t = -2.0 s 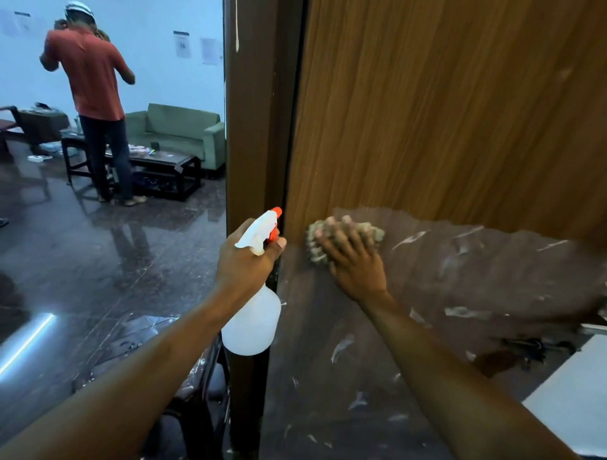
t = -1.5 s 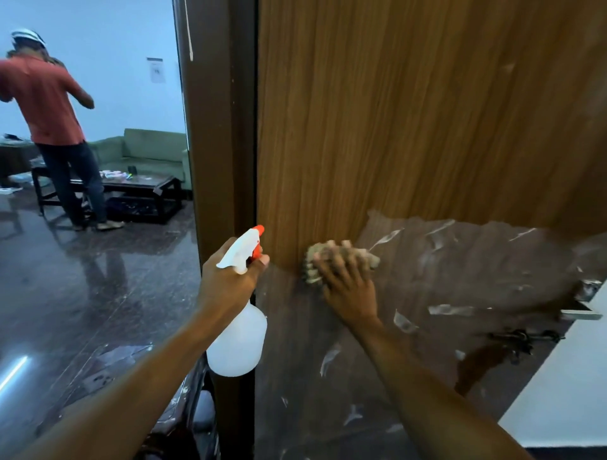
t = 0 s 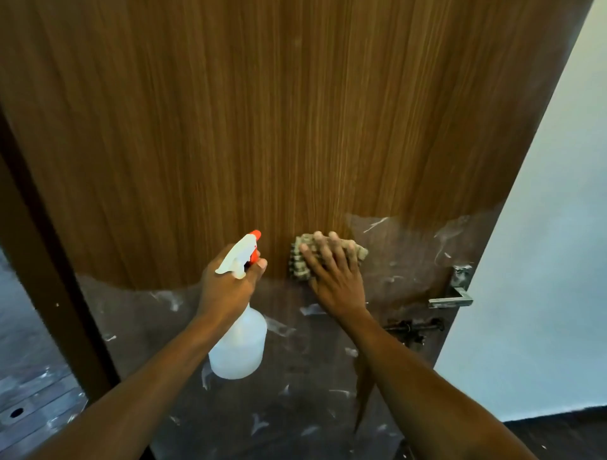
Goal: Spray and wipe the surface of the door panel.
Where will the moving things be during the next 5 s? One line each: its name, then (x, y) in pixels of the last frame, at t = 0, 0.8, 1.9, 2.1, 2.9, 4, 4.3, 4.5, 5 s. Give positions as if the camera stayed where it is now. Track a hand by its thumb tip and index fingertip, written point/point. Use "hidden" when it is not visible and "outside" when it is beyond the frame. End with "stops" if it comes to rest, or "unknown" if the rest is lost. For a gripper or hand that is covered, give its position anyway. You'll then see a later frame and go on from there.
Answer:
white spray bottle with orange nozzle: (241, 324) (307, 322) (456, 335) (475, 357) (510, 395) (495, 386) (500, 394) (500, 396) (494, 393)
green checked cloth: (322, 254) (449, 214) (490, 235) (470, 280) (526, 333) (448, 269) (465, 293) (457, 292) (454, 298)
left hand: (264, 258)/(252, 234) (330, 261)/(310, 240) (461, 283)/(444, 268) (477, 302)/(448, 292) (506, 335)/(479, 321) (486, 327)/(450, 317) (485, 332)/(463, 323) (485, 331)/(450, 321) (476, 332)/(461, 326)
right hand: (310, 271)/(307, 241) (429, 206)/(463, 209) (471, 250)/(486, 221) (477, 295)/(471, 271) (535, 320)/(528, 310) (450, 281)/(448, 266) (468, 302)/(464, 285) (458, 310)/(455, 291) (457, 322)/(453, 293)

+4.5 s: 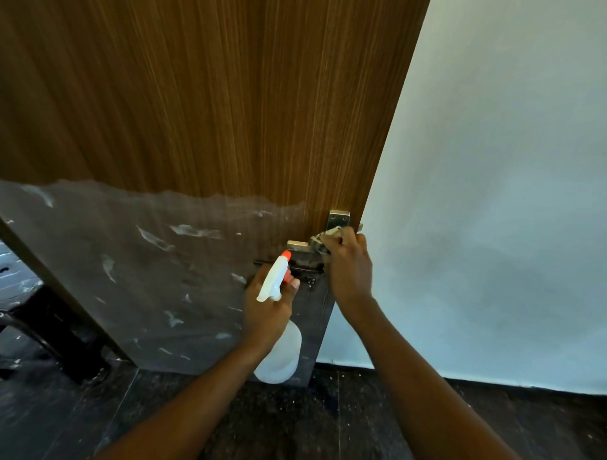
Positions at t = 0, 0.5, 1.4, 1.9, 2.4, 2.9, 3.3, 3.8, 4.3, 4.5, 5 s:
white spray bottle with orange nozzle: (282, 340) (267, 335) (245, 349) (248, 344) (258, 341) (267, 339) (270, 348) (225, 345) (196, 339) (181, 331) (178, 314)
green checked cloth: (328, 240) (323, 245) (281, 249) (302, 257) (323, 262) (344, 251) (325, 268) (288, 253) (279, 236) (256, 216) (272, 261)
left hand: (298, 279)/(276, 263) (284, 278)/(271, 269) (267, 291)/(250, 274) (267, 291)/(259, 276) (279, 289)/(273, 275) (285, 286)/(275, 271) (291, 289)/(282, 275) (248, 286)/(236, 273) (220, 279)/(214, 257) (207, 277)/(193, 268) (216, 266)/(208, 257)
right hand: (324, 258)/(326, 238) (323, 270)/(316, 239) (268, 259)/(275, 250) (308, 259)/(322, 256) (339, 260)/(345, 255) (344, 254)/(350, 243) (335, 262)/(344, 259) (300, 252)/(310, 249) (261, 235)/(286, 240) (240, 220)/(273, 212) (273, 259)/(291, 260)

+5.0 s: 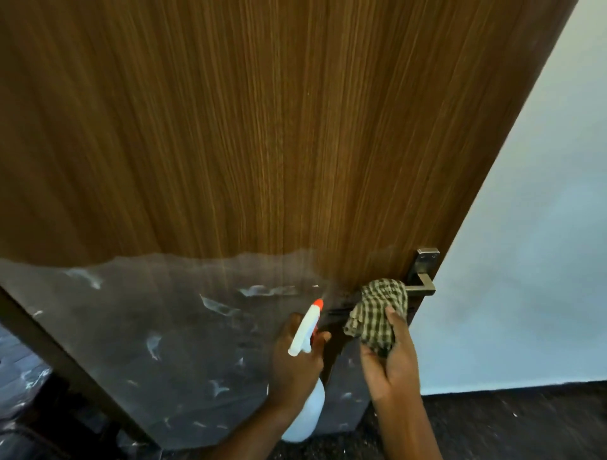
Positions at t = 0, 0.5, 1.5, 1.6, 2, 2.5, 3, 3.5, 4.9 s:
white spray bottle with orange nozzle: (307, 398) (288, 340) (235, 361) (227, 365) (200, 376) (181, 379) (146, 387) (110, 392) (39, 437)
green checked cloth: (377, 313) (348, 256) (295, 270) (307, 278) (249, 281) (225, 265) (215, 259) (160, 255) (82, 311)
left hand: (329, 331)/(321, 323) (307, 319)/(299, 306) (244, 334)/(234, 304) (237, 336)/(227, 308) (207, 344)/(202, 314) (183, 346)/(181, 322) (146, 352)/(134, 327) (102, 358)/(87, 331) (25, 396)/(1, 376)
right hand: (385, 312)/(392, 308) (339, 272)/(357, 251) (278, 284)/(277, 261) (294, 292)/(293, 269) (234, 295)/(230, 272) (212, 278)/(210, 253) (199, 269)/(199, 243) (144, 269)/(136, 244) (89, 328)/(60, 317)

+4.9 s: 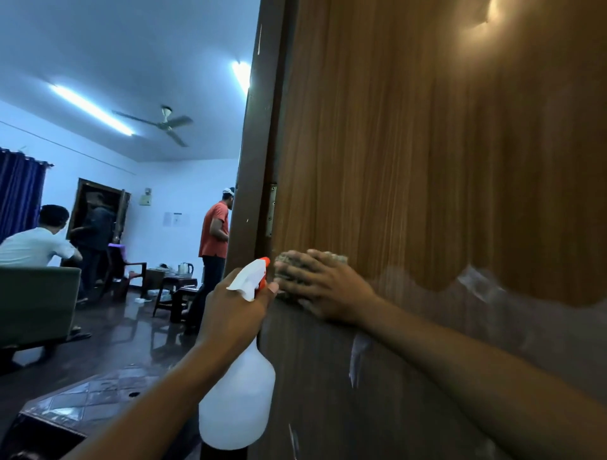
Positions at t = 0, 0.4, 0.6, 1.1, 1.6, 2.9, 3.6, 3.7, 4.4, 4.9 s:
white spray bottle with orange nozzle: (241, 368) (233, 385) (245, 396) (286, 398) (347, 407) outside (577, 459) outside outside outside
green checked cloth: (305, 272) (286, 286) (318, 304) (354, 331) (414, 321) outside outside outside outside outside
left hand: (274, 279)/(263, 254) (271, 289)/(254, 268) (283, 301)/(272, 274) (321, 306)/(302, 279) (378, 315)/(360, 287) outside/(573, 344) outside/(576, 332) outside/(590, 333) outside outside
right hand: (301, 296)/(283, 275) (269, 315)/(257, 290) (313, 329)/(297, 304) (345, 361)/(326, 332) (400, 342)/(386, 313) (598, 372)/outside outside outside outside outside

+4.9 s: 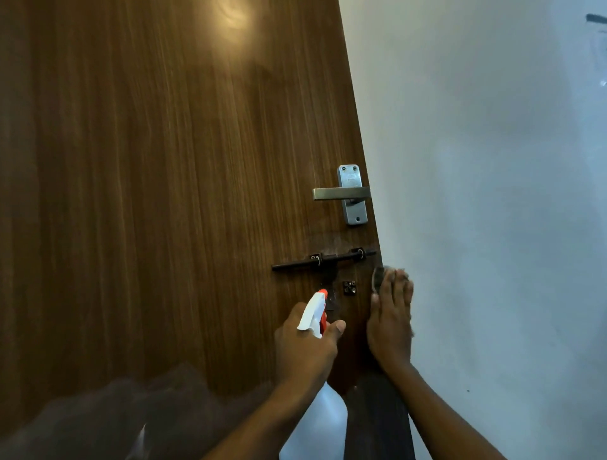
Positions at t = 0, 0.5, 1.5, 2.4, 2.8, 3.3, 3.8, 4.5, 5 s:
white spray bottle with orange nozzle: (320, 403) (331, 435) outside outside outside outside outside outside outside
green checked cloth: (387, 283) (390, 295) (351, 361) (219, 433) (167, 397) (99, 427) (36, 431) outside outside
left hand: (340, 317)/(308, 293) (343, 344)/(313, 324) (315, 417)/(289, 396) outside outside outside outside outside outside
right hand: (373, 294)/(389, 269) (368, 302)/(381, 276) (333, 388)/(336, 353) outside/(193, 444) (156, 437)/(141, 397) outside/(64, 435) outside outside outside

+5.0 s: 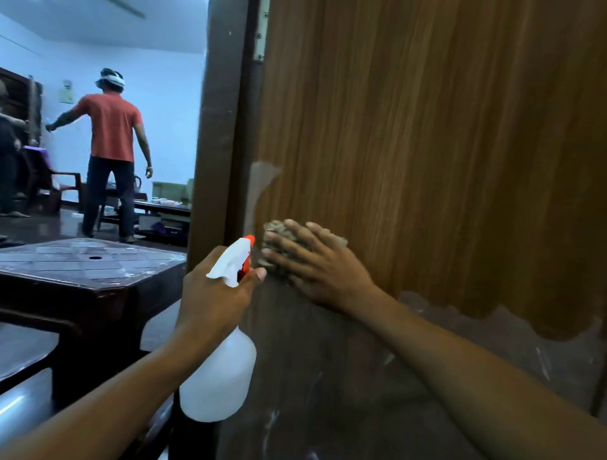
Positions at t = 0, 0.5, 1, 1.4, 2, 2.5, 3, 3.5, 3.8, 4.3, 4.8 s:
white spray bottle with orange nozzle: (223, 351) (201, 363) (222, 386) (265, 393) (331, 405) (386, 425) (429, 424) (476, 441) outside outside outside
green checked cloth: (294, 247) (254, 255) (276, 294) (358, 258) (397, 284) (503, 306) (545, 317) (600, 309) outside outside outside
left hand: (262, 264)/(242, 235) (238, 274)/(224, 250) (260, 304)/(242, 278) (301, 310)/(280, 283) (364, 326)/(348, 300) (425, 348)/(403, 318) (471, 348)/(439, 315) (513, 364)/(477, 330) (554, 391)/(511, 351) outside/(567, 388) outside/(586, 425)
right hand: (290, 269)/(270, 243) (247, 284)/(226, 254) (252, 322)/(235, 292) (333, 278)/(339, 246) (374, 305)/(381, 275) (474, 317)/(493, 286) (504, 329)/(533, 299) (559, 320)/(591, 290) outside outside outside

